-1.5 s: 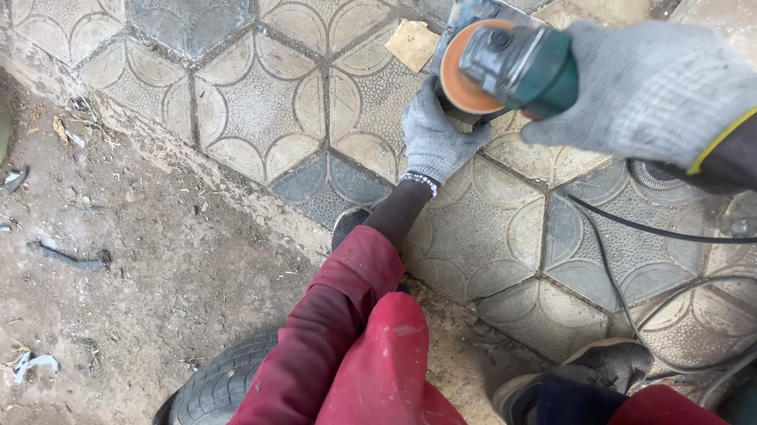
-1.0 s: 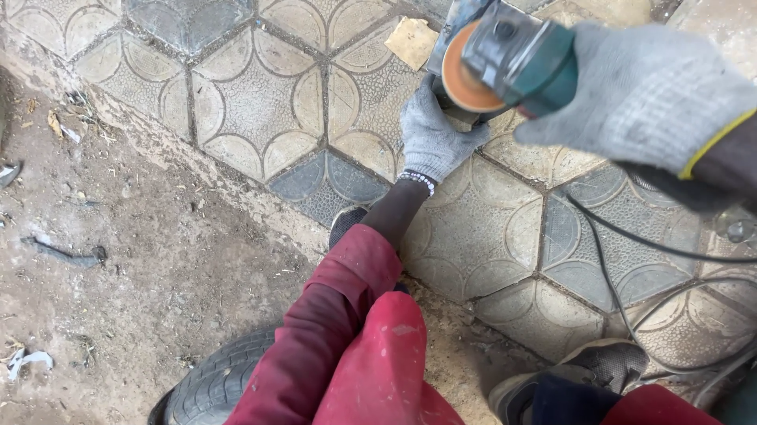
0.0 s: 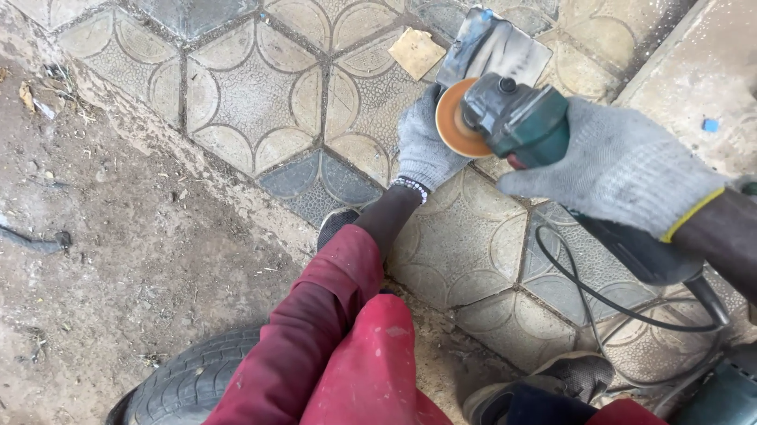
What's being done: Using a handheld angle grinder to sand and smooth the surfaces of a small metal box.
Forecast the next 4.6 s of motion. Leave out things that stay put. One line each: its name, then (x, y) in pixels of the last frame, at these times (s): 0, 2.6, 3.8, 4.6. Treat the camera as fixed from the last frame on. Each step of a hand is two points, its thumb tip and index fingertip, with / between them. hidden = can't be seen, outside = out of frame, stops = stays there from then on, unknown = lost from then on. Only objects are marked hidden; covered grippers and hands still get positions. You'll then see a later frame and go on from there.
green angle grinder with orange disc: (542, 132) hidden (578, 5) (547, 11)
left hand: (447, 112)/(445, 84) (492, 138)/(450, 80) stops

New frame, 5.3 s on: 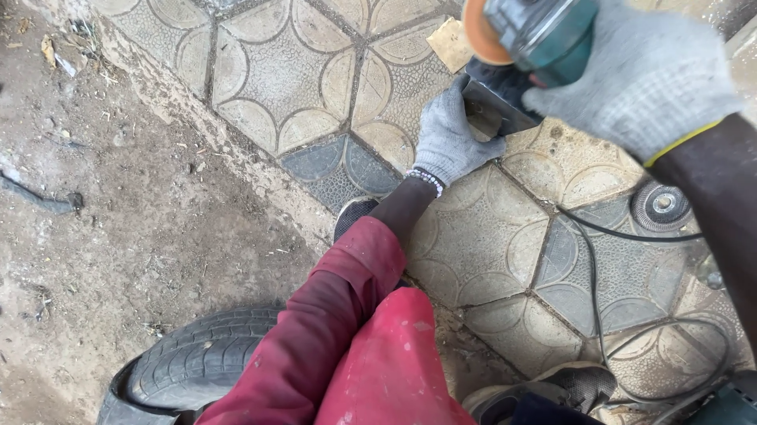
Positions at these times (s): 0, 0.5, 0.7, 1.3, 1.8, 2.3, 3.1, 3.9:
green angle grinder with orange disc: (556, 41) (536, 66) (553, 53) (559, 67) (575, 62) (541, 78) (580, 31) (559, 52)
small metal box: (503, 90) (489, 102) (500, 93) (499, 97) (502, 92) (489, 107) (508, 80) (501, 90)
left hand: (503, 139)/(471, 80) (507, 138)/(489, 93) (503, 140)/(463, 71) (504, 140)/(470, 82) (503, 139)/(478, 93) (501, 144)/(481, 97) (503, 139)/(474, 95) (503, 140)/(482, 93)
right hand: (524, 94)/(592, 45) (507, 112)/(585, 44) (518, 102)/(592, 36) (526, 111)/(598, 51) (538, 111)/(600, 56) (514, 115)/(581, 64) (547, 83)/(603, 48) (531, 101)/(596, 50)

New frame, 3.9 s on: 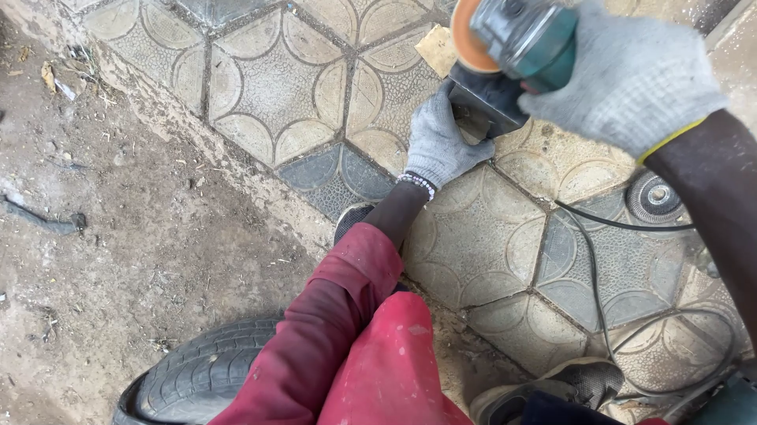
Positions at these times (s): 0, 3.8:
left hand: (495, 139)/(472, 93) (491, 138)/(459, 103)

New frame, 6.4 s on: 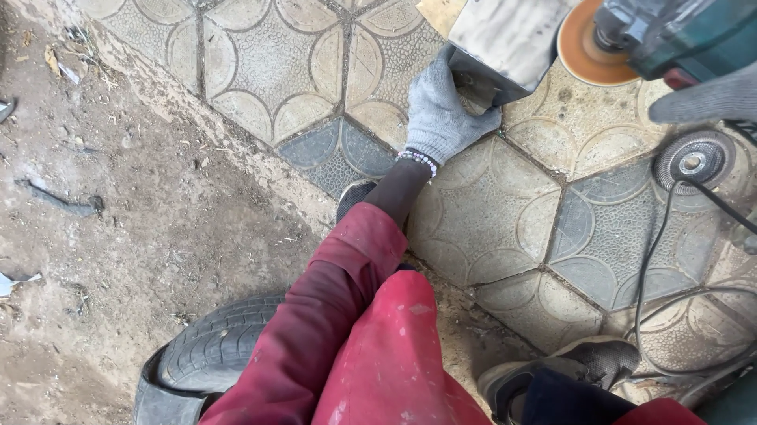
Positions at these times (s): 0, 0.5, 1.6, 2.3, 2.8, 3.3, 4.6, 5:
green angle grinder with orange disc: hidden (671, 60) (526, 57) (675, 103) (676, 41) (637, 60) (578, 149) (641, 35)
left hand: (502, 104)/(465, 65) (502, 102)/(463, 69) (508, 109)/(478, 60) (501, 101)/(456, 60) (503, 103)/(456, 47) (502, 104)/(467, 64) (505, 101)/(456, 45) (503, 101)/(455, 51)

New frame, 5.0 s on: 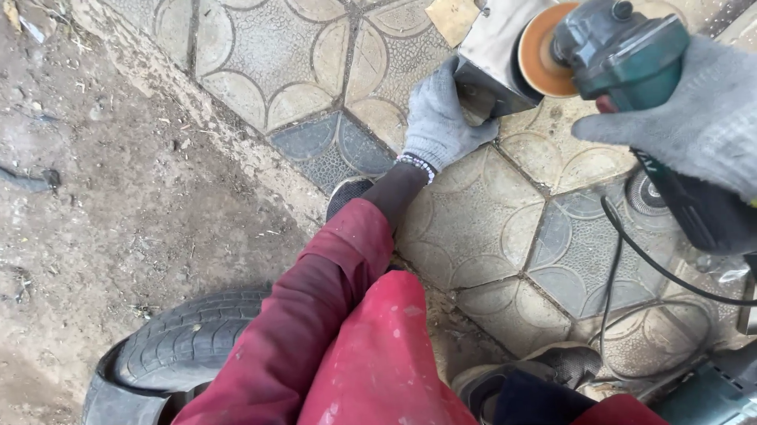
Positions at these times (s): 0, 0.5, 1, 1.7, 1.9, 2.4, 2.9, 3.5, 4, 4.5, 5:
green angle grinder with orange disc: (641, 73) (623, 59) (613, 57) (603, 35) (543, 97) (550, 55) (659, 52) (703, 190) (659, 299) (607, 268) (586, 270)
small metal box: (497, 54) (493, 58) (493, 60) (500, 63) (522, 30) (486, 94) (505, 60) (482, 70) (517, 95) (541, 124) (532, 129)
left hand: (501, 119)/(460, 65) (498, 119)/(462, 70) (498, 120)/(465, 76) (503, 116)/(464, 73) (438, 83)/(463, 68) (488, 116)/(463, 66) (504, 117)/(472, 89) (497, 139)/(443, 85) (515, 151)/(476, 89) (501, 163)/(508, 92) (499, 178)/(495, 102)
right hand: (571, 131)/(605, 112) (553, 121)/(590, 105) (551, 118)/(582, 100) (542, 90)/(588, 81) (507, 146)/(563, 97) (510, 115)/(566, 74) (579, 115)/(612, 79) (638, 231)/(655, 182) (607, 314)/(627, 299) (554, 303)/(604, 275) (534, 298)/(578, 265)

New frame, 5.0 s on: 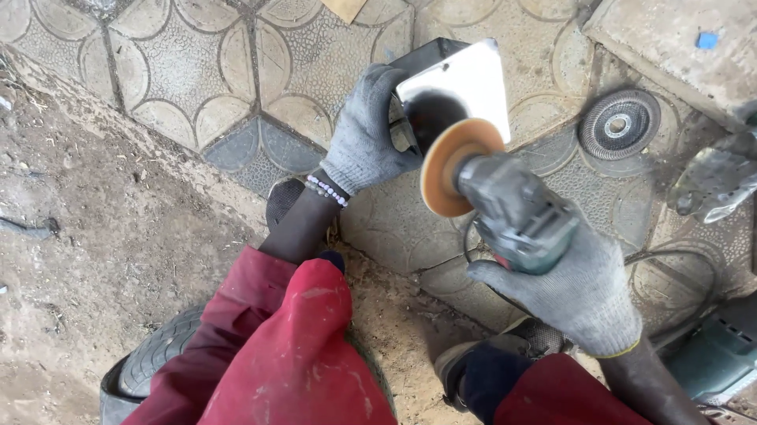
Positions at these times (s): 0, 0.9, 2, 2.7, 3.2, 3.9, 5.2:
green angle grinder with orange disc: (530, 234) (508, 198) (566, 215) (564, 218) (558, 222) (461, 191) (497, 133)
small metal box: (452, 94) (459, 86) (377, 47) (387, 83) (395, 87) (421, 84) (413, 87)
left hand: (435, 152)/(406, 74) (437, 138)/(414, 85) (340, 77)/(363, 82) (374, 82)/(375, 67) (379, 187)/(293, 102) (407, 158)/(344, 107) (408, 164)/(350, 107)
right hand: (474, 272)/(528, 229) (455, 238)/(530, 191) (499, 244)/(555, 222) (503, 245)/(553, 212) (501, 250)/(544, 224) (434, 228)/(472, 201) (460, 175)/(495, 142)

